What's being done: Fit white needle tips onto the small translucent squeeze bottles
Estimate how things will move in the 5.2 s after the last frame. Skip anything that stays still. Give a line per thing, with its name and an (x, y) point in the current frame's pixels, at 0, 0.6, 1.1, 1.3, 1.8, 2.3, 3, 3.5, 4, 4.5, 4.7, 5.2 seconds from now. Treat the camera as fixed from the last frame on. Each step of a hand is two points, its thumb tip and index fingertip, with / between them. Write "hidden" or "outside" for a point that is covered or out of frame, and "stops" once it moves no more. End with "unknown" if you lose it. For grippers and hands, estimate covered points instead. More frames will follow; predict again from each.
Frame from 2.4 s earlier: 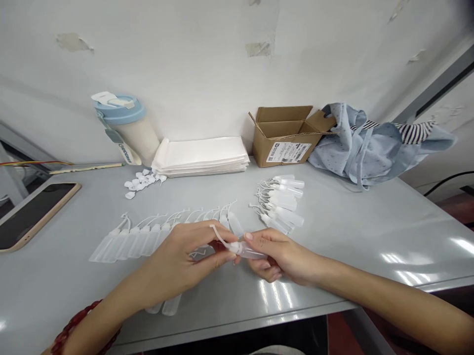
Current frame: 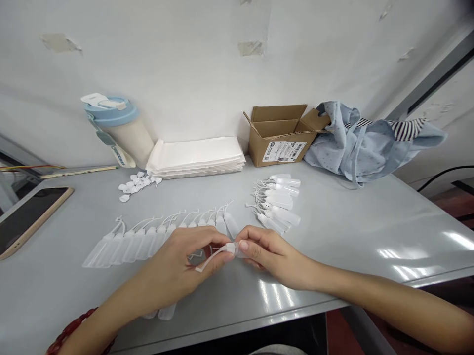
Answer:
translucent squeeze bottle with white needle tip: (241, 249) (239, 237) (239, 235) (240, 232) (239, 233) (241, 234) (239, 237) (274, 189) (273, 185) (279, 183) (283, 179) (284, 183)
left hand: (232, 252)/(234, 257) (227, 242)/(225, 246) (225, 243)/(229, 246) (228, 240)/(229, 244) (227, 246)/(230, 249) (229, 239)/(230, 253) (231, 248)/(228, 256) (184, 196)/(183, 206) (130, 191)/(118, 192) (133, 197)/(129, 198) (132, 186)/(126, 186) (137, 178)/(129, 170)
right hand: (236, 243)/(238, 256) (242, 241)/(235, 236) (245, 229)/(239, 236) (244, 232)/(236, 227) (244, 230)/(237, 234) (245, 217)/(252, 241) (243, 222)/(241, 238) (281, 177)/(278, 190) (274, 189)/(285, 189) (282, 189)/(292, 190) (291, 176)/(299, 179) (291, 179)/(295, 183)

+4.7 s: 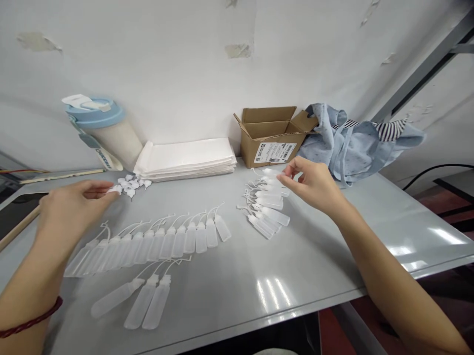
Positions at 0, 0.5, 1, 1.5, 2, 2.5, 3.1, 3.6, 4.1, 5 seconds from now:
small translucent squeeze bottle: (157, 304) (157, 304) (157, 304) (155, 305) (196, 305) (224, 292) (235, 271) (226, 232) (219, 251) (225, 242)
white needle tip cap: (116, 189) (116, 183) (157, 193) (164, 197) (168, 199) (171, 200) (182, 206) (203, 221) (206, 230) (208, 243)
left hand: (119, 190)/(113, 190) (123, 182)/(115, 174) (164, 192)/(162, 188) (168, 199)/(171, 194) (172, 201)/(173, 196) (176, 203)/(175, 197) (186, 207)/(185, 199) (204, 222)/(206, 207) (208, 230)/(206, 226) (209, 248)/(205, 249)
right hand: (280, 177)/(288, 180) (281, 180)/(285, 183) (223, 251)/(219, 254) (170, 324)/(165, 309) (191, 332)/(203, 323) (228, 309)/(222, 297) (238, 284)/(240, 275) (227, 237)/(227, 248) (221, 251)/(221, 266) (227, 242)/(220, 246)

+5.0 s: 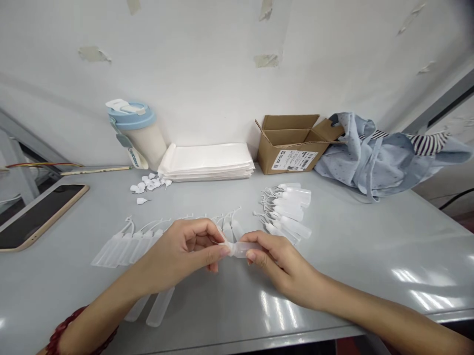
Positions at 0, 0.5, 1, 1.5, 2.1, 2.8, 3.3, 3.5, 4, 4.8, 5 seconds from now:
small translucent squeeze bottle: (247, 249) (248, 251) (250, 258) (253, 258) (252, 255) (249, 261) (256, 274) (254, 277) (247, 246) (253, 244) (253, 244)
white needle tip cap: (228, 248) (233, 249) (235, 255) (237, 257) (240, 254) (238, 260) (243, 271) (242, 276) (230, 248) (235, 248) (237, 251)
left hand: (230, 254)/(226, 254) (238, 247)/(230, 254) (237, 258)/(234, 266) (234, 261)/(232, 270) (238, 256)/(237, 271) (241, 267)/(243, 268) (244, 274)/(237, 278) (240, 282)/(238, 282) (235, 253)/(229, 256) (237, 256)/(232, 273) (236, 259)/(239, 268)
right hand: (247, 249)/(238, 253) (249, 256)/(238, 244) (244, 262)/(238, 251) (242, 263)/(237, 256) (242, 249)/(244, 264) (240, 254)/(248, 274) (245, 248)/(255, 279) (241, 249)/(248, 274) (253, 246)/(245, 244) (261, 243)/(249, 243) (261, 237)/(249, 243)

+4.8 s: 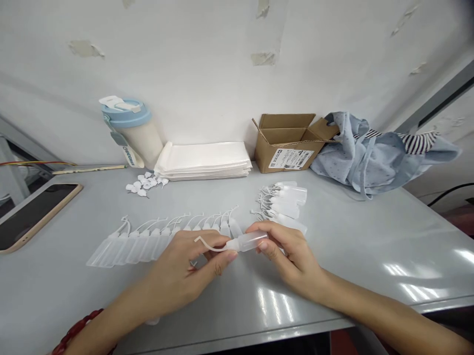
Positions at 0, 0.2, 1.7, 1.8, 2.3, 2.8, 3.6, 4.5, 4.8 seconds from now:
small translucent squeeze bottle: (250, 241) (250, 241) (250, 244) (261, 219) (288, 208) (285, 209) hidden hidden hidden
small translucent squeeze bottle: (236, 228) (236, 228) (236, 228) (236, 228) (236, 228) (236, 228) (239, 230) (252, 233) (253, 239)
white needle tip cap: (233, 246) (234, 248) (233, 245) (246, 217) hidden hidden hidden hidden hidden
white needle tip cap: (141, 193) (141, 193) (141, 193) (141, 193) (141, 193) (140, 201) (175, 204) (209, 222) (219, 229)
left hand: (234, 253)/(230, 270) (233, 255)/(236, 264) (225, 244)/(233, 239) (210, 225)/(216, 219) (141, 196)/(144, 190) (140, 197)/(150, 198) (177, 201)/(181, 197) (216, 223)/(214, 223) (225, 229)/(221, 229)
right hand: (258, 240)/(247, 240) (258, 234)/(246, 240) (247, 248)/(249, 255) (263, 224)/(262, 228) (280, 202)/(295, 208) (276, 201)/(288, 208) (254, 241)/(239, 241) (251, 237)/(268, 249) (253, 243)/(266, 252)

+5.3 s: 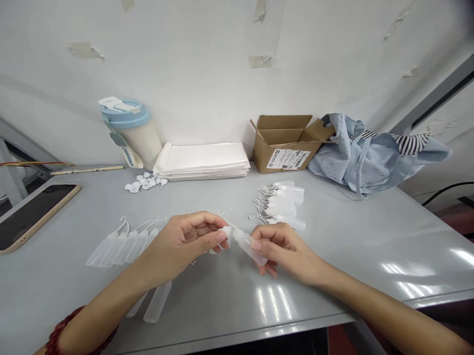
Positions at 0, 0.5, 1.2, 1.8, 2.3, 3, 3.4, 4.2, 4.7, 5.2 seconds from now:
small translucent squeeze bottle: (250, 248) (246, 251) (240, 244) (240, 245) (243, 245) (245, 240) (244, 239) (244, 247) (245, 242) (242, 246)
white needle tip cap: (227, 232) (227, 242) (226, 239) (228, 243) (228, 241) (226, 238) (227, 240) (230, 248) stops
left hand: (228, 231)/(230, 234) (231, 242)/(228, 251) (227, 235)/(227, 248) (229, 238)/(218, 260) (229, 242)/(223, 265) (230, 242)/(224, 262) (232, 245)/(223, 263) (226, 256)/(229, 262) (229, 249)/(213, 271) (230, 257)/(227, 262)
right hand: (249, 242)/(257, 259) (243, 248)/(252, 262) (242, 239)/(244, 259) (242, 244)/(240, 258) (245, 234)/(256, 260) (246, 246)/(238, 238) (246, 238)/(239, 242) (247, 241)/(248, 259) (246, 245)/(239, 248) (241, 242)/(251, 259)

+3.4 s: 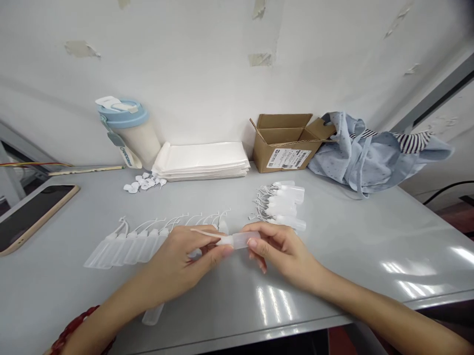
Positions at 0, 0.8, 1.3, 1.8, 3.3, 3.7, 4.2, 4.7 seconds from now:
small translucent squeeze bottle: (223, 227) (223, 227) (223, 227) (223, 227) (223, 227) (225, 236) (238, 236) (244, 235)
white needle tip cap: (226, 242) (229, 251) (227, 247) (228, 249) hidden hidden hidden hidden
left hand: (231, 246)/(223, 264) (225, 257)/(228, 263) (228, 251)/(212, 273) (229, 258)/(226, 263) (158, 191)/(170, 187) (165, 193)/(177, 187) (173, 197)/(180, 193) (172, 198)/(178, 201)
right hand: (246, 239)/(239, 243) (247, 243)/(247, 260) (246, 246)/(239, 249) (240, 243)/(250, 260) (233, 261)/(220, 242) (234, 254)/(222, 243) (239, 242)/(238, 247) (244, 235)/(252, 240)

